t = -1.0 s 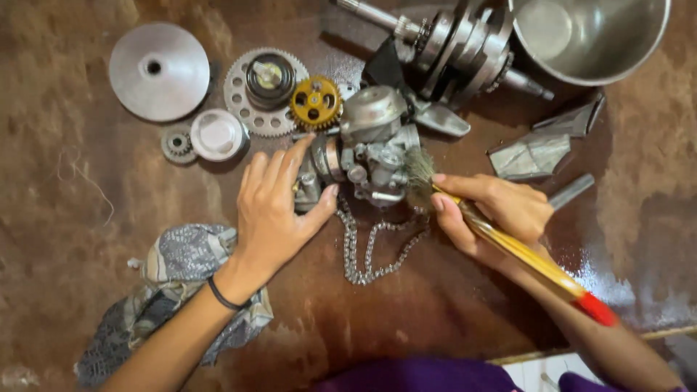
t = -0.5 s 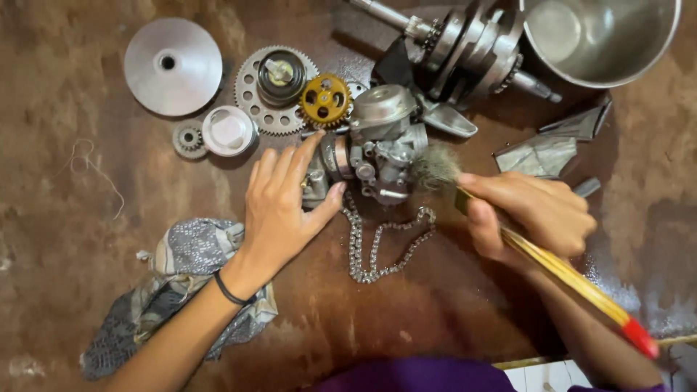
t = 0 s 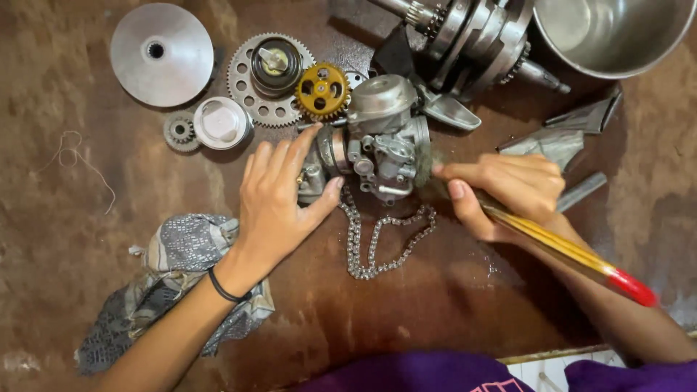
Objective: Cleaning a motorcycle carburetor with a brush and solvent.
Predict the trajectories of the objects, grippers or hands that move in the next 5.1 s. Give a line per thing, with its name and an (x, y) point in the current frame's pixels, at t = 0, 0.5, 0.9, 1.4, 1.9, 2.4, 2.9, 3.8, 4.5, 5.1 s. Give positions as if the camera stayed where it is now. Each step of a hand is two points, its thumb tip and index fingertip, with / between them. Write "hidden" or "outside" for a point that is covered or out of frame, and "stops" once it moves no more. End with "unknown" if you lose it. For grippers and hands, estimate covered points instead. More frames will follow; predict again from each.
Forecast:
yellow-handled paintbrush with red tip: (536, 234) (574, 240) (556, 223) (549, 223) (550, 220) (558, 210) (556, 210) (476, 317) (514, 273) (429, 281)
right hand: (455, 174)/(446, 168) (485, 188)/(478, 182) (463, 178)/(457, 165) (459, 184)/(454, 174) (457, 192)/(452, 179) (460, 185)/(455, 172) (458, 187)/(454, 181) (429, 258)/(422, 237) (434, 206)/(425, 202) (387, 213)/(386, 208)

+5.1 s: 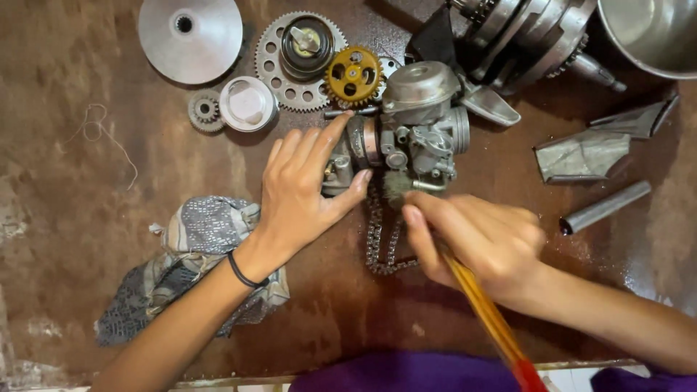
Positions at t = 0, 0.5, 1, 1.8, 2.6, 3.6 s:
yellow-handled paintbrush with red tip: (466, 281) (603, 192) (612, 221) (480, 307) (389, 225) (370, 243)
left hand: (367, 176)/(345, 111) (367, 173)/(344, 109) (365, 172)/(341, 110) (368, 173)/(343, 109) (354, 181)/(344, 108) (352, 174)/(346, 105)
right hand: (423, 206)/(422, 201) (519, 141)/(515, 140) (505, 139)/(509, 139) (445, 227)/(449, 219) (352, 177)/(373, 175) (342, 187)/(368, 190)

